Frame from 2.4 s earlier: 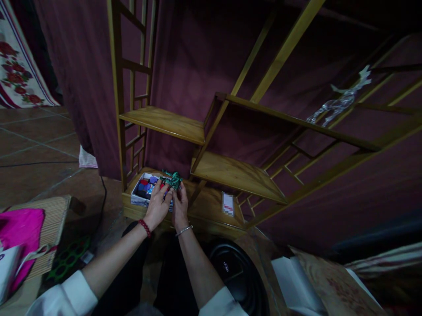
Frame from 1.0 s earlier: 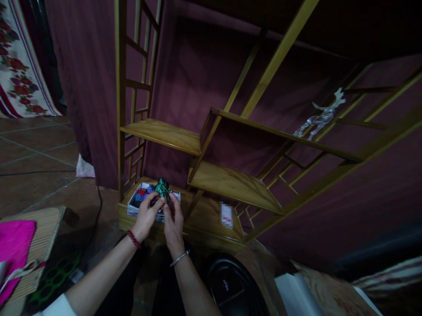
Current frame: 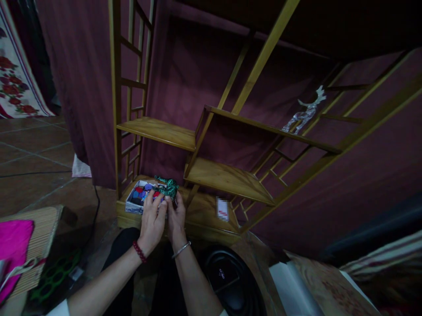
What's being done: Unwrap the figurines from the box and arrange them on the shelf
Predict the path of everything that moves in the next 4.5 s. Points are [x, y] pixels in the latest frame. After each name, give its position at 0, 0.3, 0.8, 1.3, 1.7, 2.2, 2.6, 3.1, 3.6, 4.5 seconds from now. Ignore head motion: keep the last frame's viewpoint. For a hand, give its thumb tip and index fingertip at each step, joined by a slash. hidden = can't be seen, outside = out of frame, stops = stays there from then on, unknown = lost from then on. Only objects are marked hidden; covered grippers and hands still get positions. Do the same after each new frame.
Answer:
shiny green figurine with bronze base: [167, 189] [168, 188] [167, 190] [165, 191] [169, 192] [171, 192] [175, 192] [178, 192] [179, 190] [183, 206]
left hand: [164, 202]/[167, 195] [159, 199]/[161, 192] [160, 192]/[156, 181] [164, 191]/[164, 186] [166, 193]/[165, 186] [170, 193]/[167, 185] [173, 198]/[171, 187] [177, 201]/[175, 188] [176, 198]/[174, 188] [181, 212]/[180, 201]

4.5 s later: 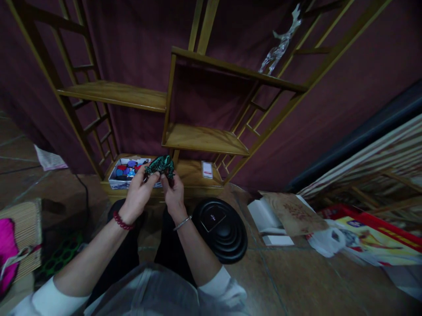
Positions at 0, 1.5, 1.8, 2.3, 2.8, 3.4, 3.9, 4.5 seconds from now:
shiny green figurine with bronze base: [161, 168] [149, 153] [149, 154] [148, 154] [147, 157] [148, 158] [147, 158] [150, 157]
left hand: [159, 172]/[157, 164] [146, 162]/[147, 156] [146, 161]/[148, 158] [140, 158]/[144, 155] [142, 160]/[143, 158] [144, 161]/[144, 164] [143, 160]/[143, 158] [142, 160]/[143, 162]
right hand: [163, 176]/[162, 170] [150, 164]/[148, 162] [149, 163]/[148, 159] [150, 163]/[149, 159] [151, 165]/[150, 159] [152, 167]/[155, 158] [150, 167]/[153, 156] [150, 162]/[150, 161]

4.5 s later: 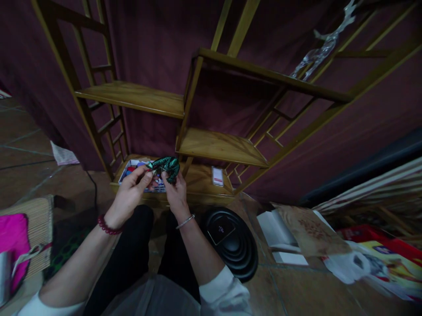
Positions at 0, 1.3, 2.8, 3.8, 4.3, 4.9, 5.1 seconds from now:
shiny green figurine with bronze base: [166, 168] [161, 161] [164, 154] [191, 157] [194, 156] [226, 143] [244, 134]
left hand: [158, 173]/[157, 173] [155, 173]/[153, 165] [160, 165]/[158, 161] [186, 179]/[182, 165] [190, 178]/[185, 164] [221, 163]/[219, 149] [232, 156]/[232, 139]
right hand: [164, 173]/[164, 171] [163, 169]/[160, 168] [169, 166]/[173, 151] [196, 172]/[198, 156] [199, 172]/[202, 155] [227, 160]/[229, 148] [237, 154]/[236, 144]

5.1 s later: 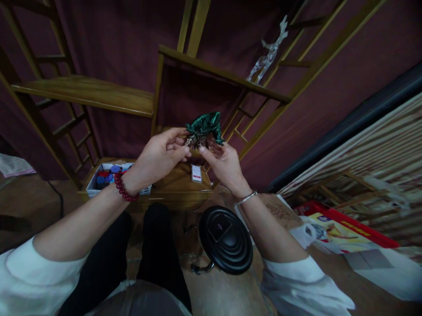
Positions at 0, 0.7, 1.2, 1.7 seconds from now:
shiny green figurine with bronze base: [204, 130] [289, 63] [306, 11] [282, 15]
left hand: [193, 151]/[194, 135] [262, 84]/[264, 71] [271, 46]/[277, 23] [252, 45]/[257, 30]
right hand: [200, 149]/[200, 140] [261, 95]/[260, 89] [277, 52]/[279, 41] [260, 45]/[265, 34]

